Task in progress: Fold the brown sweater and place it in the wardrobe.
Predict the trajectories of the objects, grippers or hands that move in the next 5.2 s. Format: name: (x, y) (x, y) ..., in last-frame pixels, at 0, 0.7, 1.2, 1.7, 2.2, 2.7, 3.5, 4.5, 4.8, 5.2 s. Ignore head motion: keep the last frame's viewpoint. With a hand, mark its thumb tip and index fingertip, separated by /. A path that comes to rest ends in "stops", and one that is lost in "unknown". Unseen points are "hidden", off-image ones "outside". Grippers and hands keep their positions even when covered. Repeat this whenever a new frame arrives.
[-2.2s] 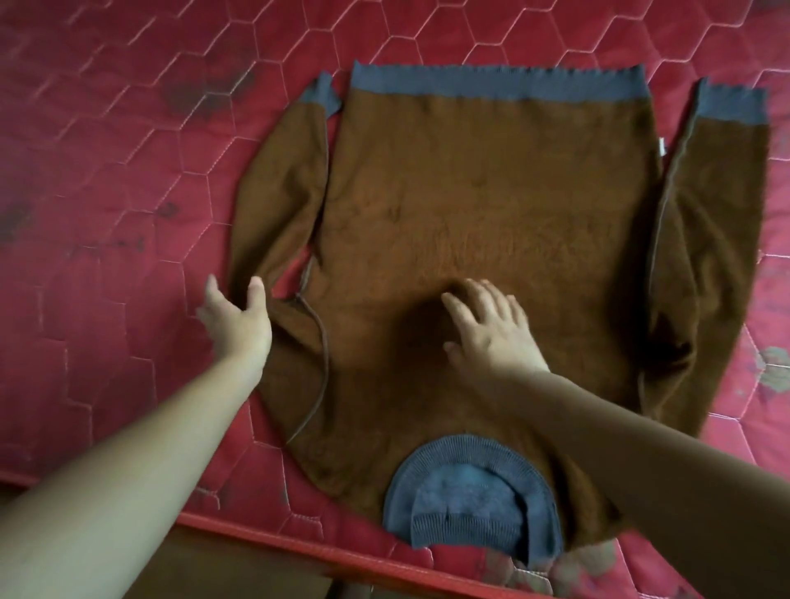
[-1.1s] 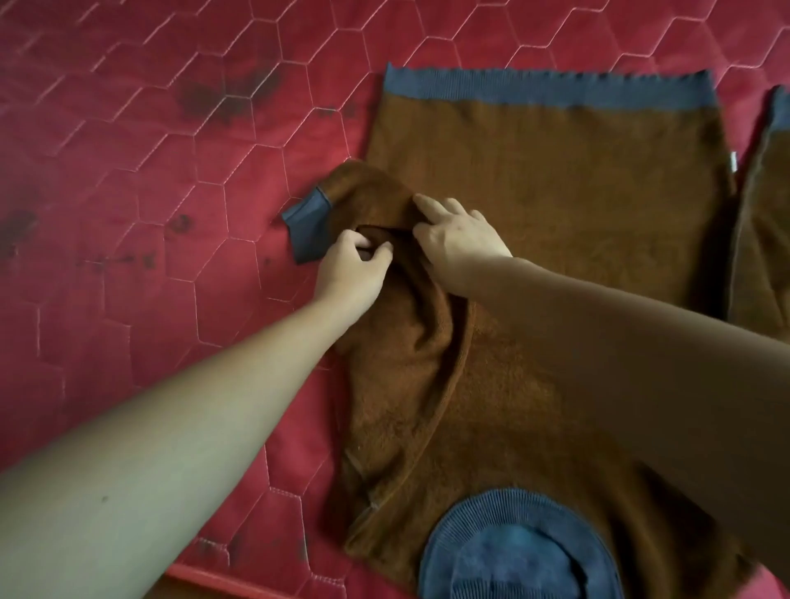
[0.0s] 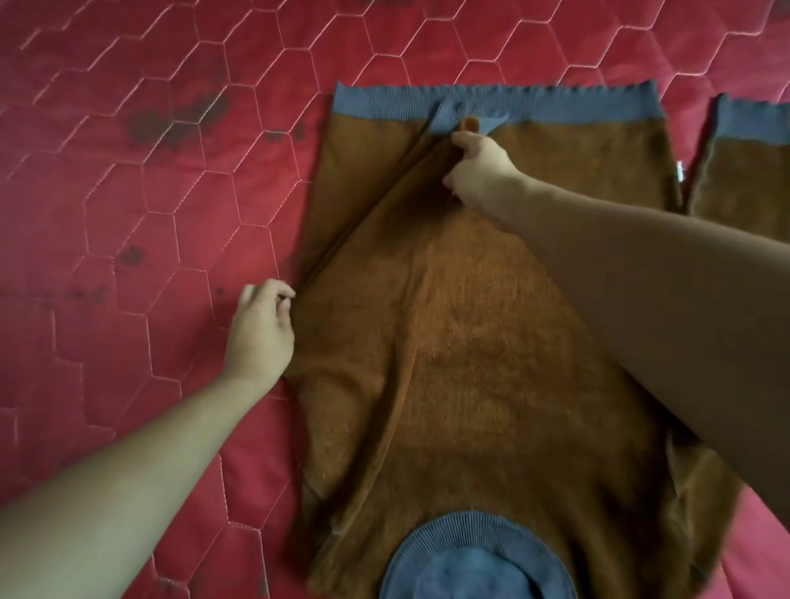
brown sweater with blue-gray trim: (494, 340) (496, 339) (489, 333) (505, 331) (502, 336) (474, 330) (483, 332) (488, 326) (487, 327) (484, 345)
left hand: (284, 302)/(290, 291) (378, 207)/(395, 195) (416, 252)/(409, 203) (724, 432)/(686, 364) (554, 312)/(558, 317) (534, 352)/(509, 316) (498, 290)/(496, 231) (475, 195)/(440, 140) (434, 312)/(415, 257) (428, 393)/(414, 334)
right hand: (459, 179)/(457, 138) (456, 180)/(452, 154) (498, 227)/(504, 184) (751, 318)/(764, 323) (549, 308)/(536, 280) (535, 231)/(504, 190) (624, 345)/(652, 348) (596, 283)/(627, 294) (598, 259)/(614, 272) (599, 348)/(630, 301)

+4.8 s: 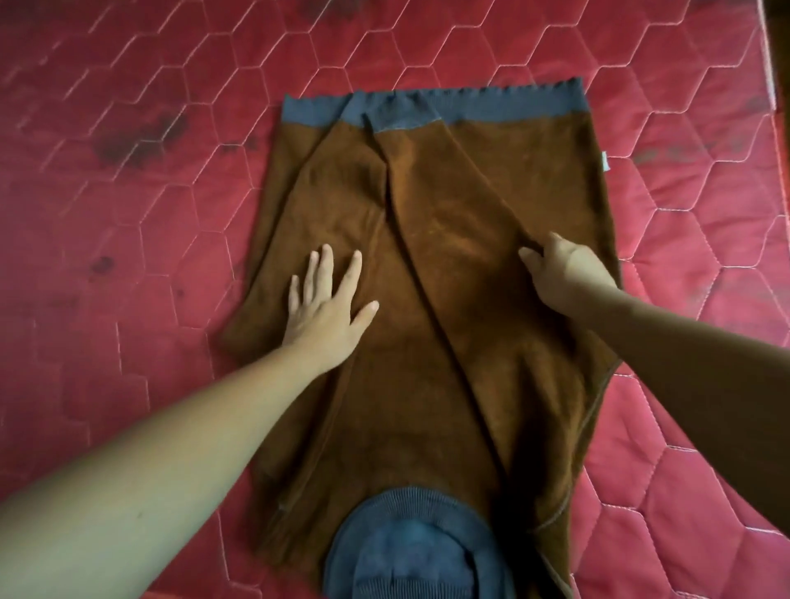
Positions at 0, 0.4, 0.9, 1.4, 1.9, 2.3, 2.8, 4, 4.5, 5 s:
brown sweater with blue-gray trim: (426, 315) (419, 331) (416, 333) (416, 342) (425, 220) (422, 257) (420, 405) (421, 359) (413, 362) (520, 384)
left hand: (373, 303)/(354, 252) (366, 377)/(354, 324) (314, 562)/(334, 475) (255, 486)/(306, 457) (292, 268)/(267, 230) (259, 335)/(246, 331) (247, 494)/(227, 448) (284, 372)/(249, 329) (268, 394)/(251, 369) (630, 468)/(599, 407)
right hand: (524, 246)/(545, 257) (525, 329)/(552, 283) (521, 549)/(509, 461) (545, 508)/(530, 494) (544, 263)/(578, 247) (570, 318)/(600, 330) (567, 501)/(596, 509) (454, 393)/(460, 343) (412, 433)/(413, 365) (575, 392)/(571, 389)

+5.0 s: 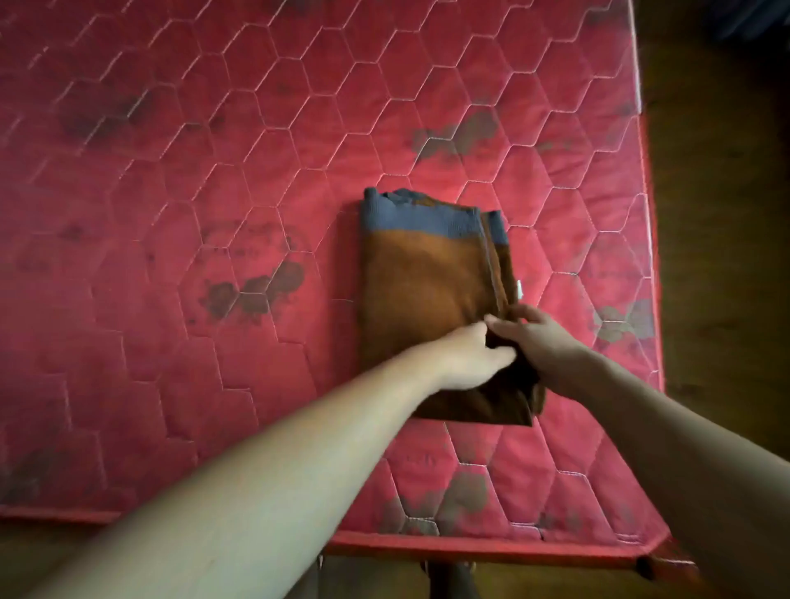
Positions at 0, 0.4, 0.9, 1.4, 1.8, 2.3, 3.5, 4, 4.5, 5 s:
brown sweater with blue-gray trim: (438, 309) (450, 303) (449, 307) (448, 311) (440, 332) (239, 320) hidden hidden hidden hidden
left hand: (498, 344)/(488, 315) (459, 374)/(471, 332) (435, 308)/(429, 265) (403, 337)/(369, 290) (389, 305)/(363, 302) (24, 217)/(93, 200) unknown
right hand: (481, 318)/(481, 319) (533, 346)/(535, 338) (460, 296)/(475, 258) (481, 317)/(513, 317) (476, 323)/(470, 329) (379, 224)/(398, 236) unknown

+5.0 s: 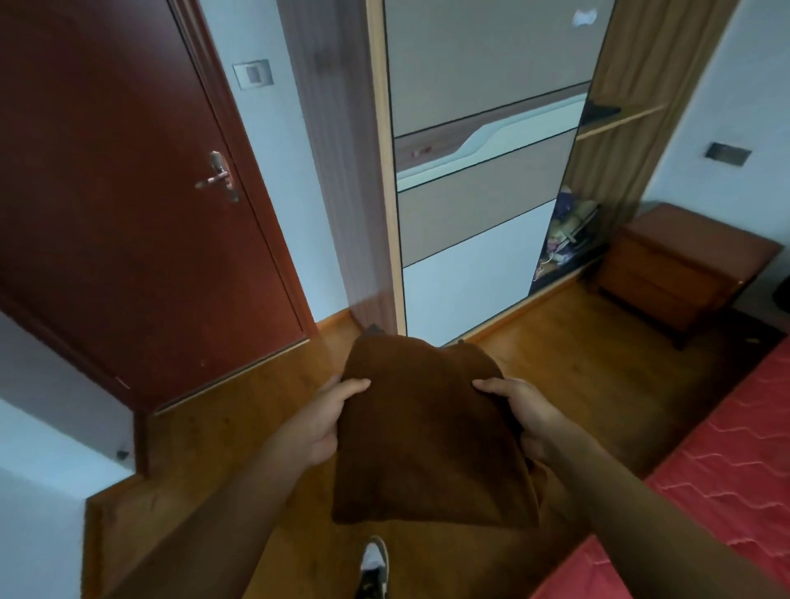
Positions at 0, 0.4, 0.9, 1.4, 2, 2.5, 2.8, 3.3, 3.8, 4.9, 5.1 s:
brown sweater with blue-gray trim: (430, 430) (466, 321) (600, 258) (655, 195) (672, 129) (672, 106) (659, 97) (655, 79) (631, 92) (620, 99) (620, 99)
left hand: (373, 380)/(372, 373) (437, 271)/(442, 280) (585, 210)/(585, 221) (637, 154)/(630, 165) (654, 106)/(656, 104) (657, 84)/(641, 90) (642, 80)/(620, 79) (640, 67)/(617, 67) (628, 88)/(610, 89) (617, 100)/(605, 96) (617, 100)/(604, 97)
right hand: (475, 380)/(470, 383) (511, 295)/(518, 294) (649, 239)/(653, 250) (708, 168)/(704, 187) (703, 110)/(707, 118) (693, 88)/(690, 88) (675, 78)/(671, 77) (669, 61)/(667, 57) (643, 94)/(642, 92) (628, 95)/(626, 93) (628, 96)/(625, 95)

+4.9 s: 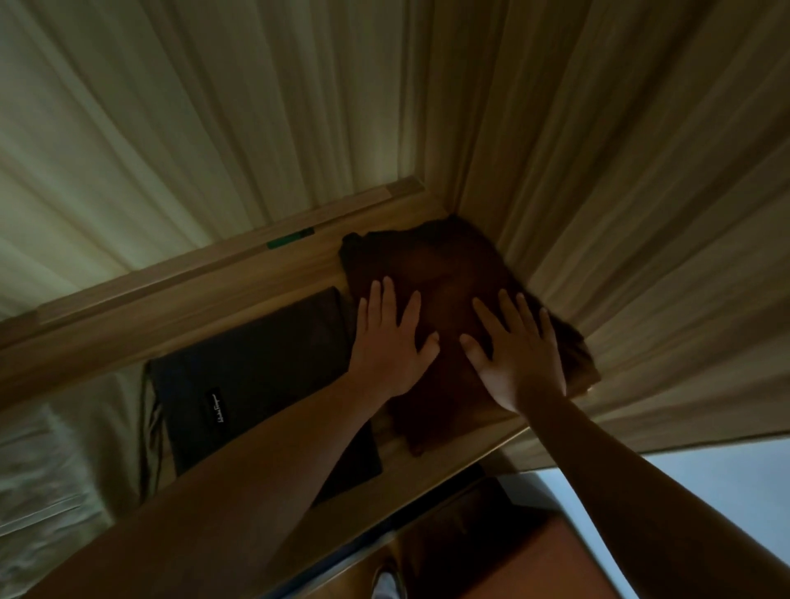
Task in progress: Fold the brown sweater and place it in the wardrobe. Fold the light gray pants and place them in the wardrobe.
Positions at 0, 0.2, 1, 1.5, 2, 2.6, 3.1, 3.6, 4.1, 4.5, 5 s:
left hand: (435, 330)/(413, 288) (432, 332)/(412, 290) outside unknown
right hand: (466, 332)/(480, 293) (466, 334)/(477, 298) outside/(189, 523) outside unknown

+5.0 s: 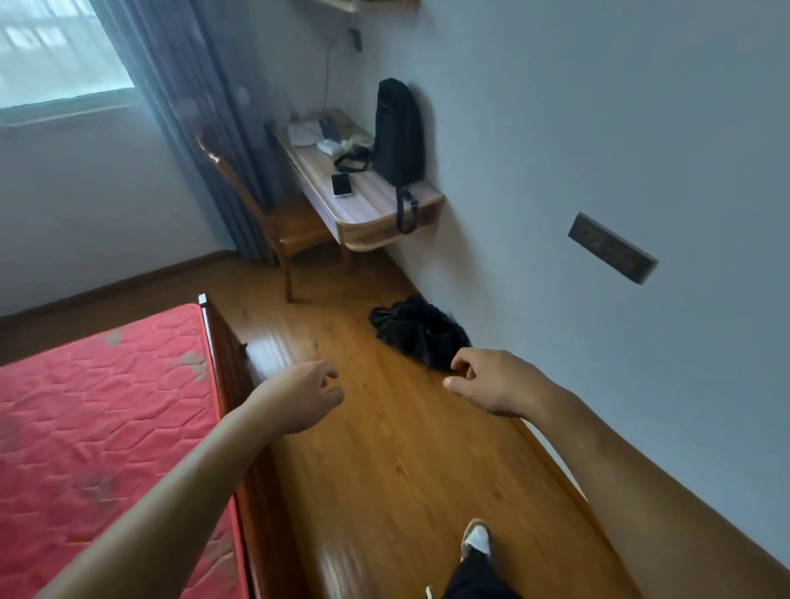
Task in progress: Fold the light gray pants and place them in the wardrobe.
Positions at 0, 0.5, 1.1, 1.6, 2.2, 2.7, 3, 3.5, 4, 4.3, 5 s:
left hand: (346, 388)/(339, 371) (296, 271)/(287, 275) (172, 228)/(163, 235) (110, 190)/(103, 199) (77, 153)/(71, 161) outside outside outside outside outside outside
right hand: (443, 377)/(450, 363) (366, 237)/(368, 236) (226, 193)/(229, 194) (160, 161)/(164, 162) (113, 125)/(119, 130) (35, 127)/(40, 131) outside outside outside outside outside

